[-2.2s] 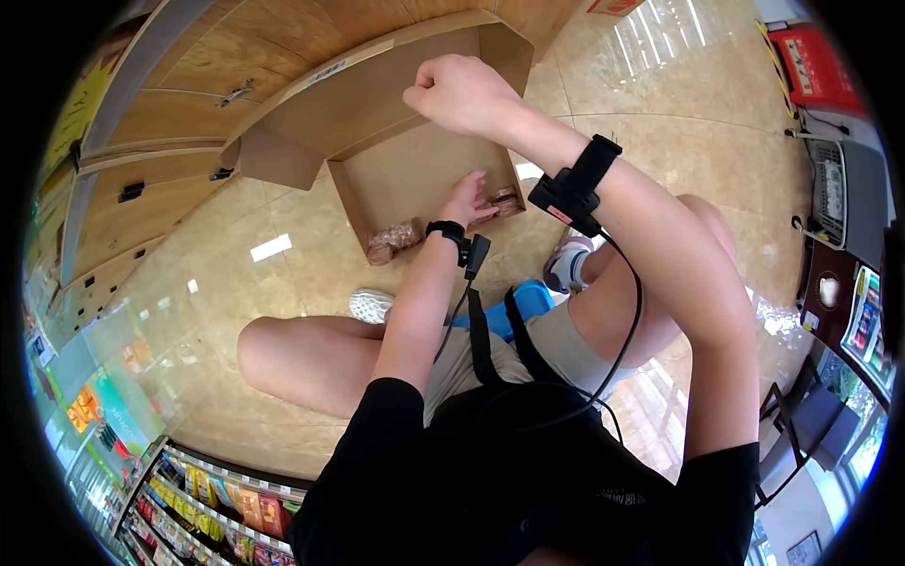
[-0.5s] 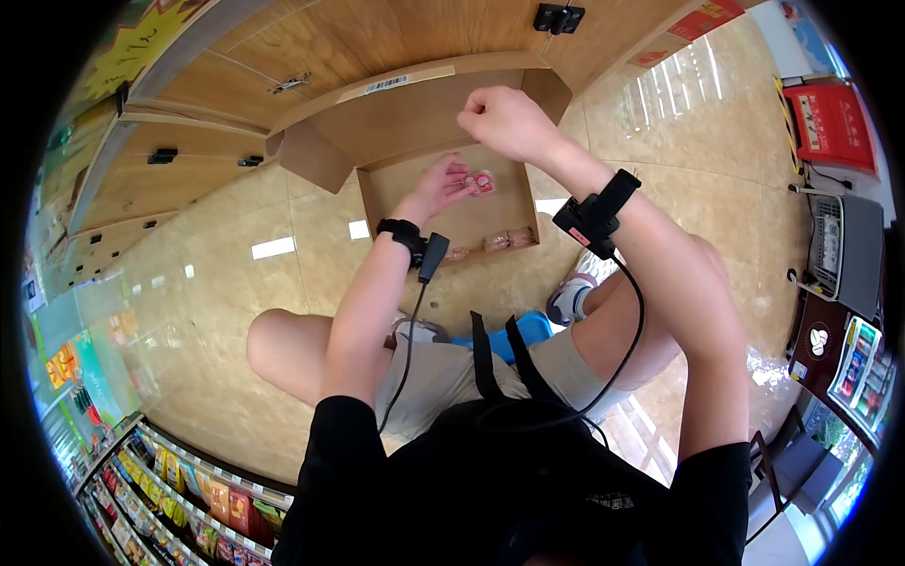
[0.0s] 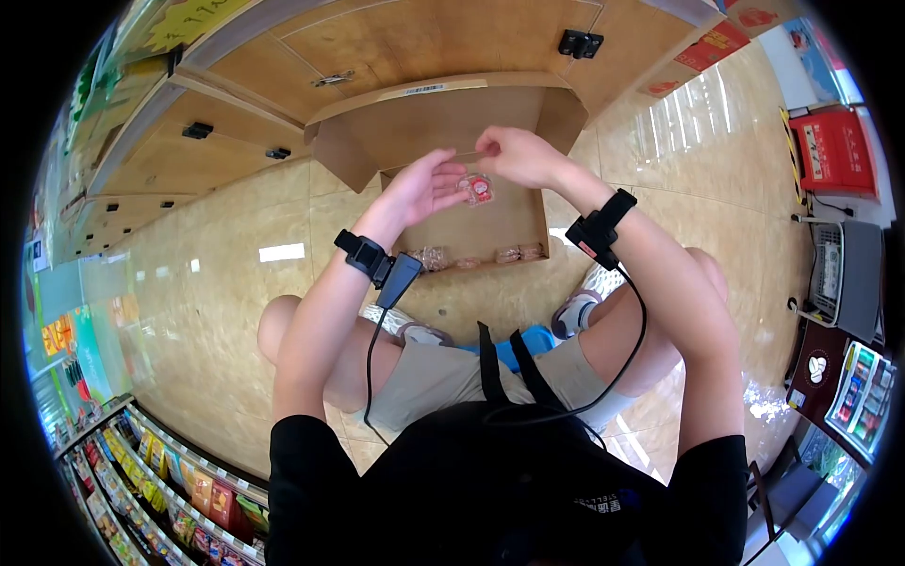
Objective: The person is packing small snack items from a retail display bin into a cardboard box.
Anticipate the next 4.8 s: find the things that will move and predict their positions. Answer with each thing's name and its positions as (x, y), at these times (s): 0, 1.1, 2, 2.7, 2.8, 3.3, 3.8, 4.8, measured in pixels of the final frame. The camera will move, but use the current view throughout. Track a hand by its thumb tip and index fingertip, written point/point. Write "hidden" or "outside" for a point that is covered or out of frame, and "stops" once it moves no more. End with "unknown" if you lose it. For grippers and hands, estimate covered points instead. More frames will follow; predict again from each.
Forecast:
small wrapped snack cup with pink label: (478, 188) (496, 164) hidden hidden hidden hidden hidden hidden
left hand: (450, 151)/(461, 161) (277, 97)/(313, 92) (231, 115)/(267, 98) (222, 112)/(257, 94) (220, 111)/(255, 93) (220, 110)/(255, 94) (229, 106)/(266, 91) (273, 105)/(312, 99)
right hand: (482, 165)/(484, 149) (510, 156)/(508, 150) unknown

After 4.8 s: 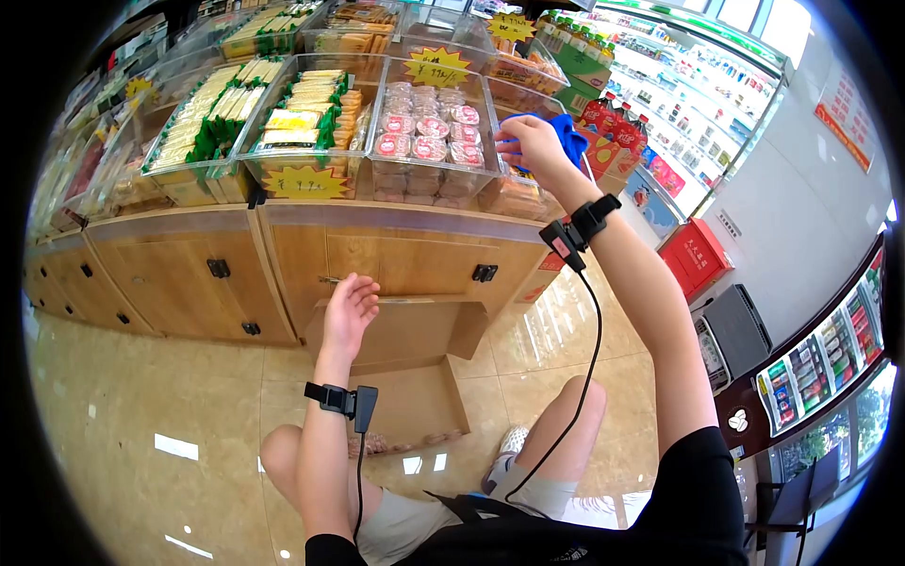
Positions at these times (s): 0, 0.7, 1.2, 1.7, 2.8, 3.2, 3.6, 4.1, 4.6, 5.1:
left hand: (350, 276)/(367, 282) (375, 299)/(386, 306) (387, 314)/(395, 323) (407, 328)/(412, 338) (408, 414)/(400, 425) (412, 412)/(409, 423) (411, 411)/(408, 419) (411, 420)/(409, 424) (408, 425)/(406, 430) (404, 426)/(403, 430)
right hand: (505, 124)/(502, 128) (495, 230)/(491, 234) (476, 288)/(472, 292) (454, 307)/(452, 313) (444, 322)/(442, 327) stops

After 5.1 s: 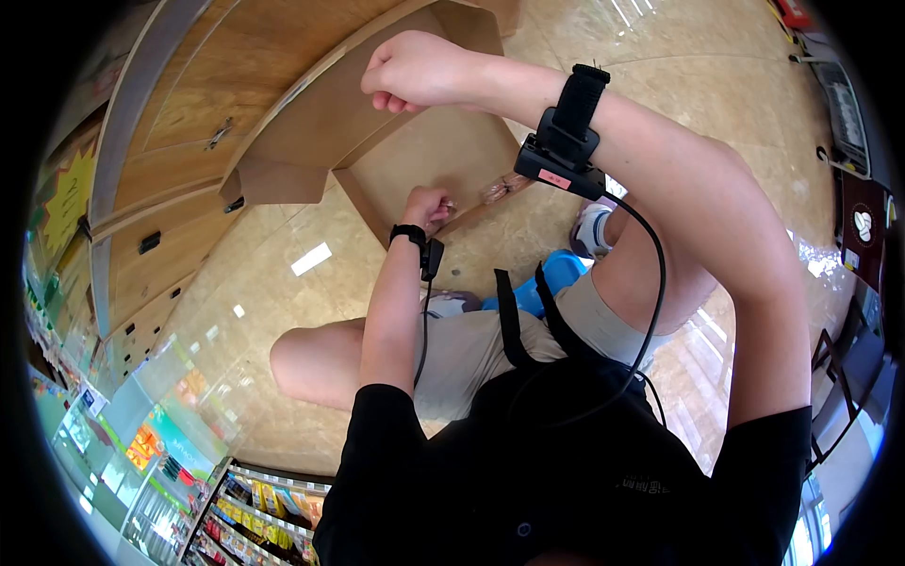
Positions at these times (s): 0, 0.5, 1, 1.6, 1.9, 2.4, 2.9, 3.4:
small wrapped snack cup with pink label: (445, 208) (433, 177) (385, 142) (356, 117) (348, 120) (308, 100) (324, 133) (299, 123)
left hand: (447, 193)/(447, 198) (427, 160)/(428, 169) (369, 127)/(382, 131) (308, 123)/(326, 119) (295, 127)/(300, 104) (295, 123)/(271, 92) (301, 133)/(279, 98) (277, 134)/(256, 97)
right hand: (367, 87)/(376, 97) (355, 90)/(367, 98) (363, 92)/(373, 99) (346, 91)/(357, 104) (334, 95)/(335, 104) (311, 92)/(313, 81) (311, 139)/(303, 103) (294, 123)/(285, 91)

